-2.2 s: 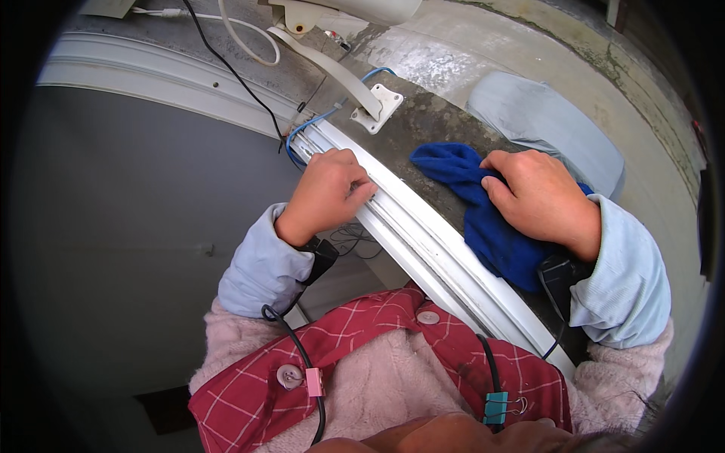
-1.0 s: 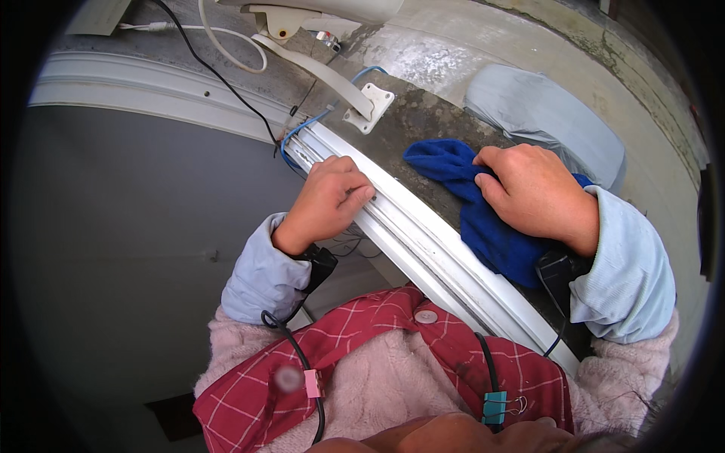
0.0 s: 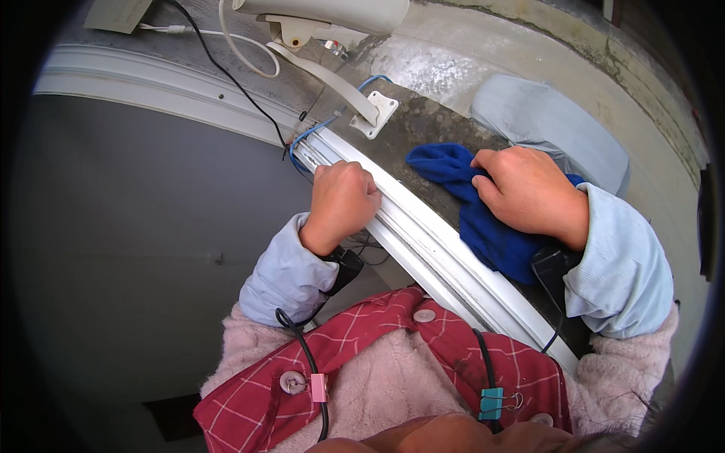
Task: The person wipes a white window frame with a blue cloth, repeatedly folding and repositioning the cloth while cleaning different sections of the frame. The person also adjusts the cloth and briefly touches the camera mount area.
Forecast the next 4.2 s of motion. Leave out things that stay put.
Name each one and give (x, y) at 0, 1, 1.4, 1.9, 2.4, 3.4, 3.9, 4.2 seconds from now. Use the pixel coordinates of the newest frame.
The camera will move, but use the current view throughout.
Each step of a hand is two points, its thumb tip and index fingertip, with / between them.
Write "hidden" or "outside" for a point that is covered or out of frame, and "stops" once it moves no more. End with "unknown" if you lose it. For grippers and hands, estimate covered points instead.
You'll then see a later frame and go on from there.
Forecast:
blue cloth: (481, 213) (481, 216) (484, 219) (480, 212) (476, 216) (478, 216) (484, 245) (472, 232)
left hand: (372, 192)/(366, 193) (435, 74)/(443, 77) (461, 53)/(448, 61) (359, 122)/(360, 123) (353, 195)/(353, 195) (361, 180)/(376, 177) (400, 187)/(408, 169) (386, 177)/(389, 161)
right hand: (481, 181)/(486, 176) (477, 182)/(480, 175) (475, 184)/(478, 175) (478, 185)/(474, 172) (471, 203)/(474, 192) (475, 203)/(472, 192) (439, 210)/(439, 188) (440, 180)/(452, 166)

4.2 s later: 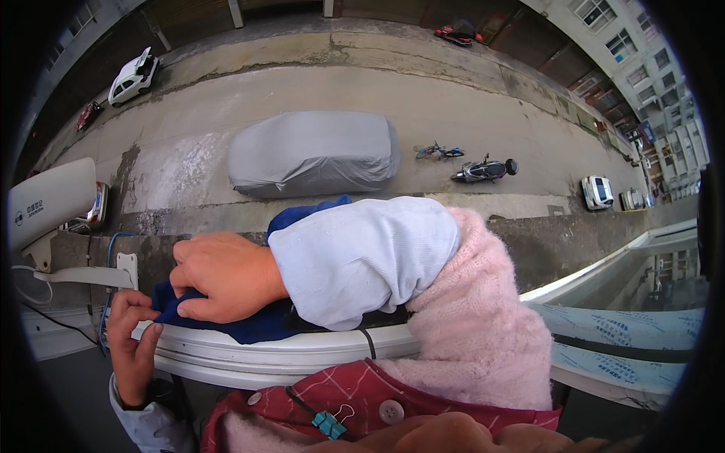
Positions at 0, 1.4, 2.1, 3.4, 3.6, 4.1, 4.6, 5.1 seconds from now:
blue cloth: (244, 320) (218, 331) (210, 335) (189, 336) (190, 335) (201, 342) (217, 335) (226, 337)
left hand: (161, 329)/(153, 316) (178, 341)/(168, 340) (173, 339)/(161, 315) (172, 345)/(171, 337) (169, 340)/(168, 339) (169, 334)/(157, 332) (136, 338)/(135, 342) (145, 348)/(142, 349)
right hand: (185, 310)/(189, 288) (212, 329)/(203, 325) (204, 342)/(167, 305) (196, 331)/(183, 318) (198, 334)/(182, 318) (198, 330)/(177, 331) (196, 332)/(175, 334) (199, 335)/(184, 338)

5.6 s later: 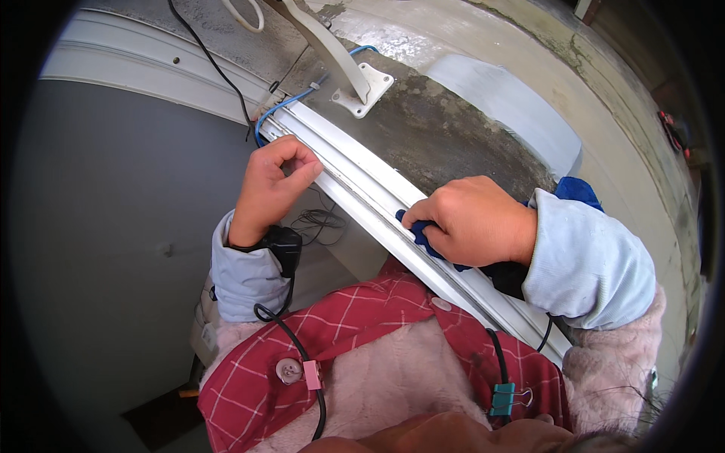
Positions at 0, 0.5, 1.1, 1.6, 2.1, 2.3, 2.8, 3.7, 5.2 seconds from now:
blue cloth: (431, 238) (443, 249) (558, 213) (577, 229) (543, 251) (546, 245) (539, 245) (531, 258) (537, 260)
left hand: (318, 167)/(311, 167) (324, 168)/(315, 170) (326, 163)/(318, 165) (326, 168)/(317, 173) (355, 202)/(346, 203) (424, 220)/(427, 194) (488, 198)/(486, 191) (444, 280)/(461, 271) (408, 239)/(414, 230)
right hand: (432, 231)/(409, 219) (429, 230)/(403, 215) (477, 270)/(448, 255) (527, 316)/(506, 317) (531, 214)/(494, 196) (539, 205)/(501, 188) (523, 188)/(493, 173) (509, 199)/(508, 178) (514, 214)/(514, 200)

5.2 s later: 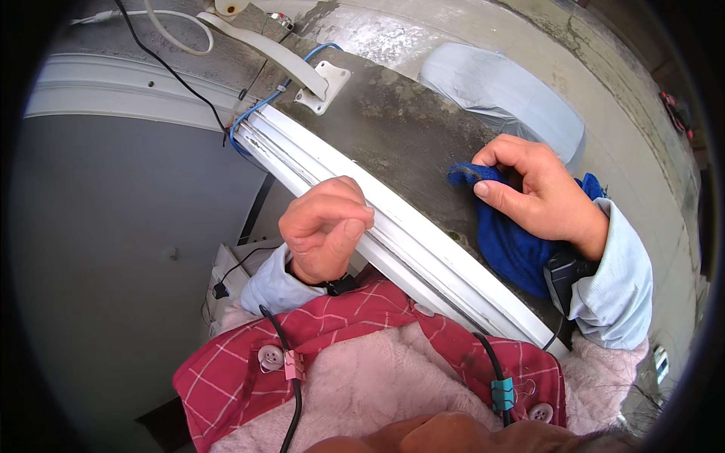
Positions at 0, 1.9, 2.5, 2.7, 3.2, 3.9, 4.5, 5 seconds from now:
blue cloth: (510, 236) (596, 296) (556, 268) (553, 271) (537, 228) (547, 218) (555, 243) (548, 240)
left hand: (359, 219)/(363, 210) (639, 293)/(649, 282) (583, 279)/(576, 262) (607, 260)/(597, 252) (451, 314)/(462, 314) (475, 297)/(492, 280) (512, 313)/(510, 309) (453, 294)/(499, 316)
right hand: (478, 187)/(479, 173) (636, 297)/(657, 292) (545, 374)/(549, 378) (543, 372)/(545, 376) (543, 370)/(548, 377) (541, 362)/(545, 373) stops

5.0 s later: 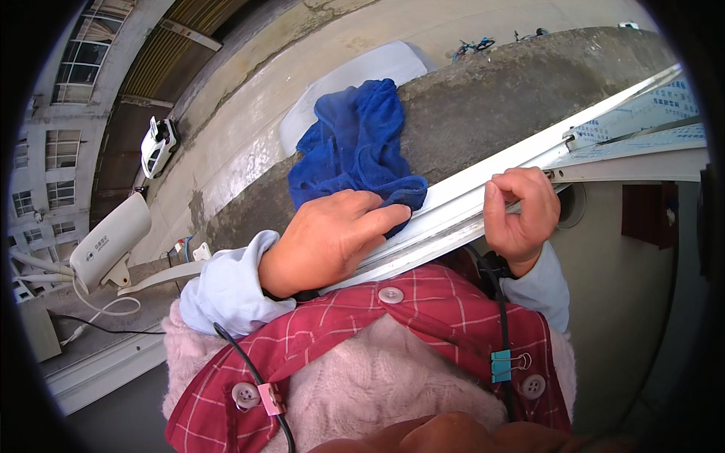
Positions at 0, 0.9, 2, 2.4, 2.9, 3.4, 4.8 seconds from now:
blue cloth: (355, 147) (351, 152) (353, 152) (359, 152) (347, 153) (365, 146) (354, 162)
left hand: (375, 240)/(402, 210) (387, 242)/(391, 223) (395, 243)/(406, 232) (379, 255)/(396, 239) (381, 256)/(376, 246) (417, 234)/(429, 222) (364, 259)/(376, 247)
right hand: (489, 182)/(499, 179) (490, 186)/(500, 180) (493, 187)/(502, 179) (495, 185)/(504, 180) (490, 194)/(501, 182) (491, 197)/(504, 187) (500, 208)/(505, 201)

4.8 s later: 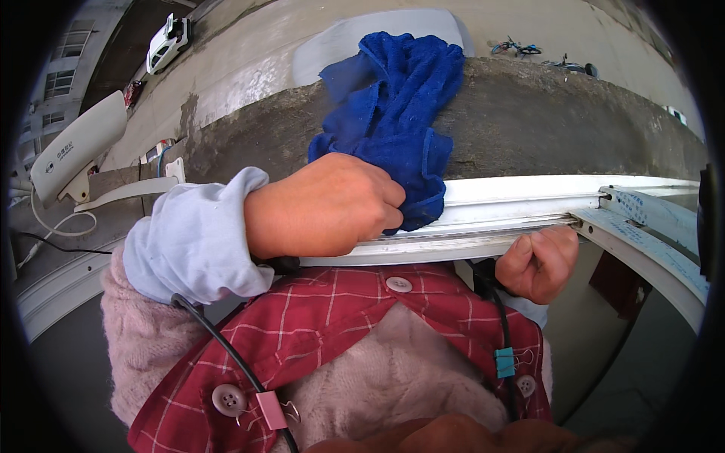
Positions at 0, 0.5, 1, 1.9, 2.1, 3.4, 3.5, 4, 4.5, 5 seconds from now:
blue cloth: (391, 119) (338, 125) (339, 129) (315, 143) (313, 142) (288, 135) (286, 140) (271, 158) (286, 163) (277, 163)
left hand: (364, 232)/(382, 222) (266, 241)/(272, 233) (273, 230)/(273, 225) (232, 131)/(243, 138) (228, 118)/(241, 123) (210, 130)/(238, 109) (214, 140)/(238, 111) (209, 138)/(229, 114) (248, 147)/(253, 139) (245, 151)/(242, 141)
right hand: (526, 234)/(536, 232) (532, 214)/(541, 218) (534, 200)/(540, 202) (536, 186)/(538, 191) (523, 181)/(526, 182) (389, 152)/(388, 135) (396, 156)/(391, 135) (360, 223)/(347, 200) (315, 238)/(314, 232) (304, 225)/(284, 213)

